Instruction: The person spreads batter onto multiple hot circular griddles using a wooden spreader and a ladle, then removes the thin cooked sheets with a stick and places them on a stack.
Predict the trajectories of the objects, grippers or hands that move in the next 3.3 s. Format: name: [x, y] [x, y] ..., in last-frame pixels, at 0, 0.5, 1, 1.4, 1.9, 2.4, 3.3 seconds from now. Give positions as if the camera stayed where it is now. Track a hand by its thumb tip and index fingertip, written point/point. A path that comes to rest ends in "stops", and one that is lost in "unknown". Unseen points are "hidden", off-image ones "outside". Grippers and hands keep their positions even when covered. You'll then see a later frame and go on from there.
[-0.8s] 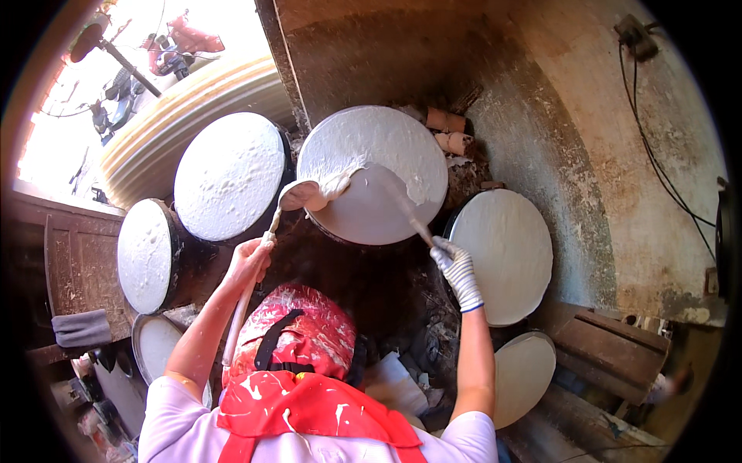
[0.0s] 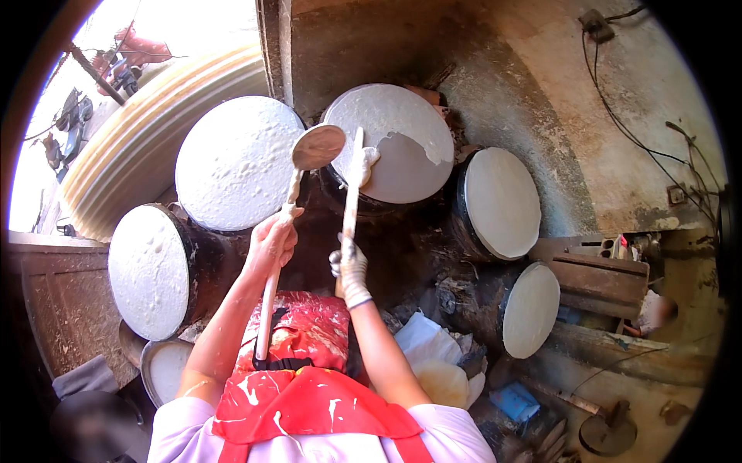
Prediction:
long-handled wooden ladle: [288, 211] [308, 217] [335, 223] [357, 225] [362, 228] [342, 225] [330, 215]
flat wooden spreader stick: [351, 203] [359, 214] [439, 199] [399, 224] [454, 190] [447, 159] [405, 164]
left hand: [292, 215]/[304, 213] [306, 223]/[316, 222] [326, 231]/[345, 230] [353, 240]/[365, 236] [356, 242]/[367, 241] [335, 240]/[347, 242] [315, 228]/[339, 233]
right hand: [351, 237]/[342, 236] [373, 253]/[361, 261] [446, 236]/[432, 246] [435, 252]/[428, 262] [463, 230]/[451, 243] [453, 190]/[444, 205] [405, 209]/[409, 196]

